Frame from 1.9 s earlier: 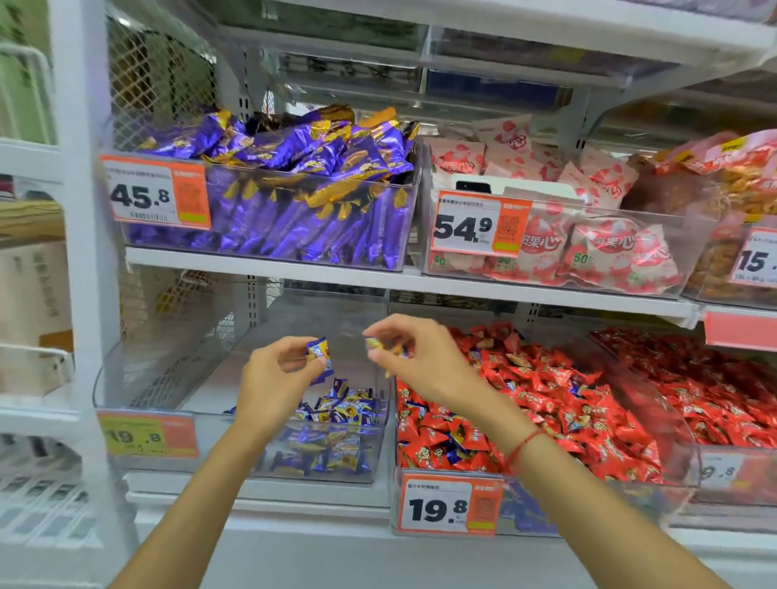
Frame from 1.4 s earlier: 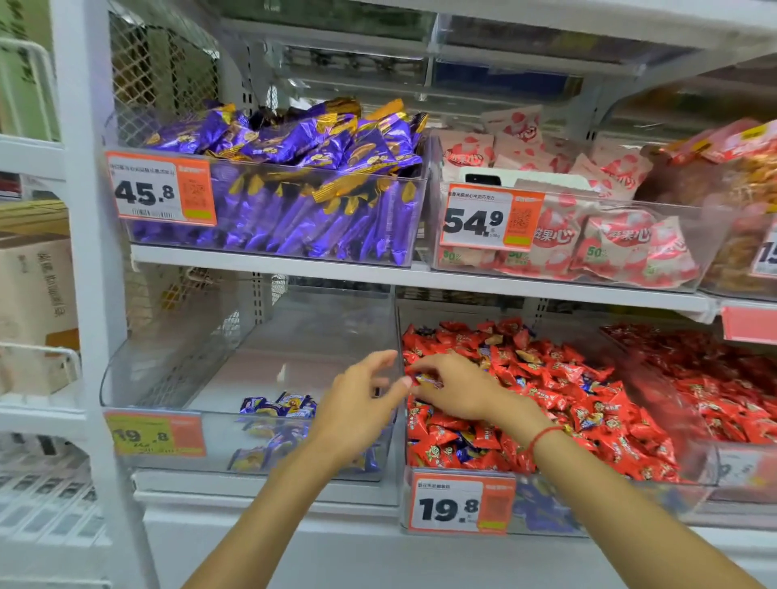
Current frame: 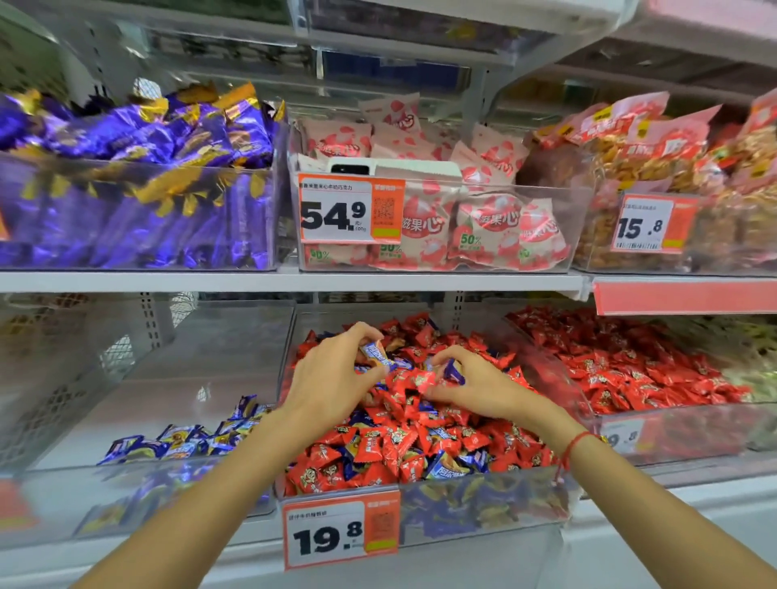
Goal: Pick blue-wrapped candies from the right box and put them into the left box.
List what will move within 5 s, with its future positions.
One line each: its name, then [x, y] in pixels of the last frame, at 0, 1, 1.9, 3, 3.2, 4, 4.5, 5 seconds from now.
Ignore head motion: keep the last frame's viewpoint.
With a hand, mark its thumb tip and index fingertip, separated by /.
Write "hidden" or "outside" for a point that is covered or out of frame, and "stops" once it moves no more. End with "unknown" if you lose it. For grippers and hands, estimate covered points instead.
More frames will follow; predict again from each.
blue-wrapped candy: [375, 356] [304, 370] hidden hidden hidden hidden hidden hidden
blue-wrapped candy: [453, 372] [430, 349] hidden hidden hidden hidden hidden hidden
blue-wrapped candy: hidden hidden hidden [482, 357] [473, 356] [429, 348] [392, 346] [205, 398]
left hand: [390, 365]/[382, 336] [320, 381]/[308, 349] [270, 356]/[285, 337] [426, 391]/[435, 374] [416, 391]/[427, 379] [413, 374]/[407, 342] [394, 331]/[403, 322] [239, 393]/[214, 377]
right hand: [425, 389]/[428, 366] [419, 320]/[405, 322] [370, 384]/[354, 382] [470, 366]/[488, 355] [456, 385]/[482, 365] [432, 349]/[430, 329] [389, 362]/[391, 328] [383, 406]/[379, 377]

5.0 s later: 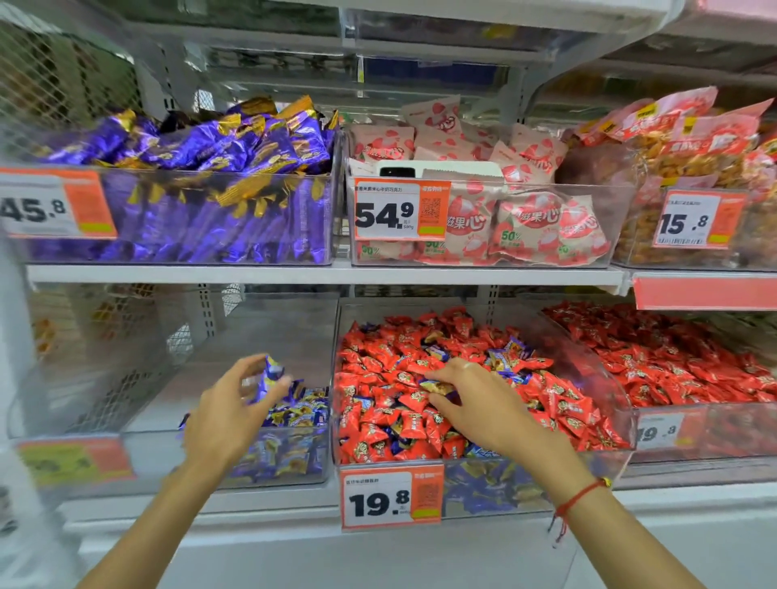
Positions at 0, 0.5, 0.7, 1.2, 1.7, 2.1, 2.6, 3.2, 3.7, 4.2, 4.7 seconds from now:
blue-wrapped candy: [437, 387] [510, 370] [551, 365] [512, 355] [468, 343] [425, 350] [277, 382] hidden hidden hidden hidden
blue-wrapped candy: hidden hidden hidden hidden hidden hidden hidden hidden [489, 388] [447, 363] [430, 366]
left hand: [298, 374]/[274, 360] [461, 414]/[483, 396] [465, 401]/[486, 389] [443, 404]/[462, 381] [459, 352]/[447, 341] [444, 343]/[440, 335] [295, 372]/[271, 363] [448, 424]/[469, 397] [442, 401]/[451, 373] [450, 374]/[447, 343] [436, 368]/[433, 349]
right hand: [426, 390]/[421, 364] [499, 380]/[486, 362] [541, 368]/[540, 352] [506, 367]/[488, 345] [453, 367]/[455, 354] [419, 382]/[416, 326] [468, 395]/[452, 386] [475, 444]/[459, 416] [488, 372]/[493, 383] [477, 345]/[467, 345] [490, 429]/[483, 411]

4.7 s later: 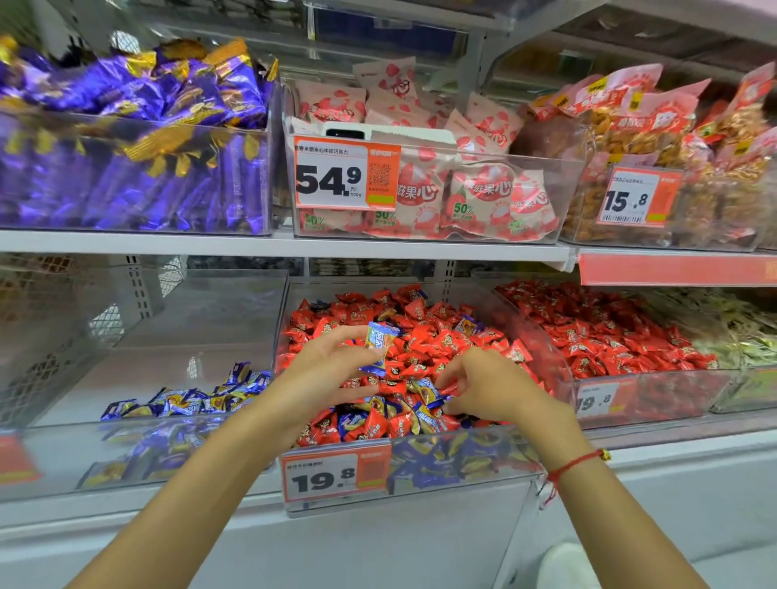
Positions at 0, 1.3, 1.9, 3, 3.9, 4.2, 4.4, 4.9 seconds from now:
blue-wrapped candy: [379, 344] [366, 355] [192, 327] hidden hidden hidden hidden hidden
blue-wrapped candy: [427, 391] [429, 348] [270, 317] hidden hidden hidden hidden hidden
blue-wrapped candy: hidden hidden hidden hidden [379, 392] [367, 370] [331, 328] [167, 355]
blue-wrapped candy: hidden hidden hidden hidden [424, 381] [423, 362] [416, 331] [227, 331]
left hand: [385, 346]/[382, 327] [371, 354]/[360, 336] [209, 322]/[197, 323] [283, 373]/[282, 327] [385, 397]/[389, 366] [378, 373]/[380, 341] [343, 340]/[342, 316] [188, 356]/[172, 296]
right hand: [441, 406]/[434, 389] [435, 352]/[435, 346] [236, 340]/[247, 319] [397, 361]/[384, 344] [422, 385]/[406, 365] [414, 373]/[408, 339] [408, 344]/[404, 313] [235, 338]/[215, 309]

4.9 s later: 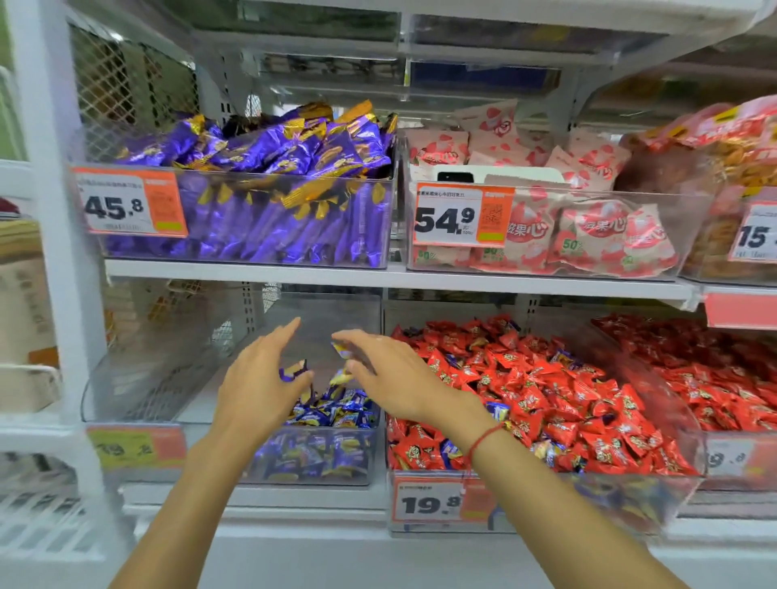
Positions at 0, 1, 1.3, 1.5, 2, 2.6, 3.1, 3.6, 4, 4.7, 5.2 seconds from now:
blue-wrapped candy: hidden hidden hidden hidden [451, 411] [501, 384] [344, 349] hidden hidden hidden hidden
bunch of blue-wrapped candies: hidden hidden hidden hidden hidden hidden hidden hidden [474, 415] [589, 398] [532, 432]
blue-wrapped candy: hidden hidden hidden hidden hidden hidden hidden hidden hidden [502, 449] [467, 385]
left hand: [309, 372]/[297, 319] [477, 403]/[471, 378] [434, 395]/[445, 369] [409, 415]/[402, 379] [403, 426]/[391, 369] [428, 413]/[419, 383] [396, 423]/[395, 391] [392, 409]/[391, 376] [395, 409]/[404, 381] [508, 456]/[498, 443] [470, 391]/[462, 383]
right hand: [350, 359]/[333, 332] [499, 420]/[503, 411] [509, 385]/[514, 368] [461, 402]/[441, 379] [438, 437]/[431, 406] [493, 381]/[503, 379] [340, 366]/[333, 332] [450, 387]/[436, 375] [457, 429]/[463, 404] [570, 409]/[560, 394] [522, 456]/[517, 445]

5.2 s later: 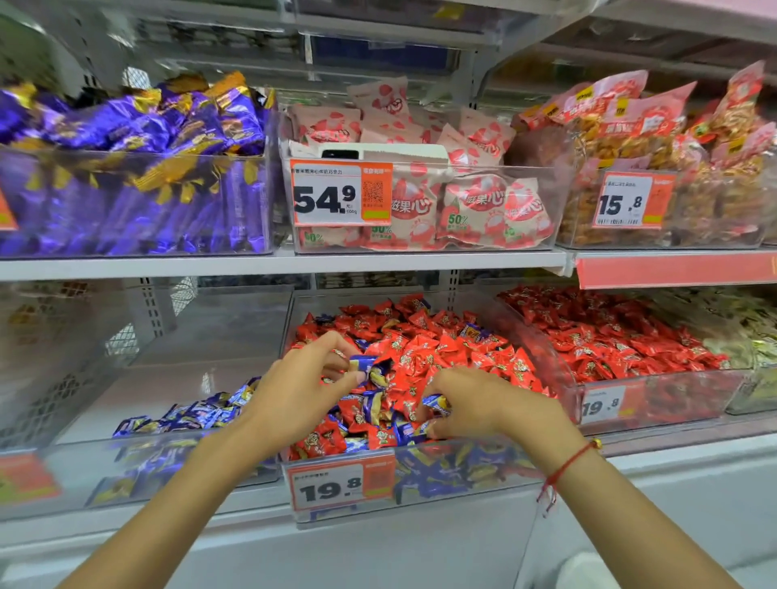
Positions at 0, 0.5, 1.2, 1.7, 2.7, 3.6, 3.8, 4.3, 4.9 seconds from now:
bunch of blue-wrapped candies: [435, 404] [386, 381] [396, 363] [221, 355] hidden hidden hidden hidden hidden
blue-wrapped candy: [362, 367] [311, 331] [233, 348] [156, 340] hidden hidden hidden hidden hidden
bunch of blue-wrapped candies: hidden hidden hidden hidden hidden [443, 387] [450, 383] [479, 363] [500, 342]
left hand: [366, 372]/[356, 365] [318, 340]/[318, 346] [250, 349]/[243, 363] [164, 341]/[162, 331] [517, 392]/[521, 356] [405, 399]/[410, 394] [419, 370]/[425, 366] [438, 376]/[444, 359] [456, 391]/[455, 379]
right hand: [425, 429]/[422, 418] [376, 388]/[367, 380] [387, 372]/[384, 367] [215, 364]/[209, 329] [555, 387]/[521, 355] [437, 388]/[433, 375] [441, 389]/[442, 377] [478, 371]/[486, 357] [474, 342]/[493, 350]

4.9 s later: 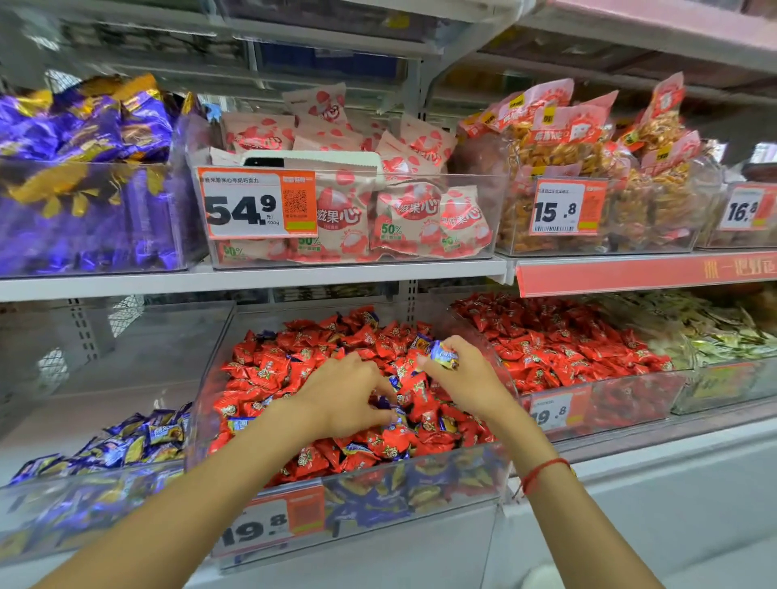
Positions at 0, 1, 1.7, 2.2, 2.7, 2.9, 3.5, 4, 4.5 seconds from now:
bunch of blue-wrapped candies: [443, 355] [442, 389] [444, 412] [411, 348] [142, 356] hidden hidden hidden hidden
blue-wrapped candy: [391, 407] [385, 390] [381, 388] [310, 359] [68, 379] hidden hidden hidden hidden
left hand: [398, 409]/[399, 395] [372, 368]/[376, 367] [369, 366]/[372, 362] [290, 345]/[296, 343] [47, 369]/[49, 374] [83, 391]/[72, 370] [317, 371]/[332, 355] [437, 363]/[442, 333] [396, 382]/[399, 371]
right hand: [416, 355]/[437, 363] [431, 399]/[445, 405] [440, 440]/[443, 417] [395, 334]/[405, 352] [124, 377]/[137, 353] [151, 427]/[130, 367] [458, 405]/[442, 385] [471, 409]/[456, 392] [469, 398]/[450, 381]

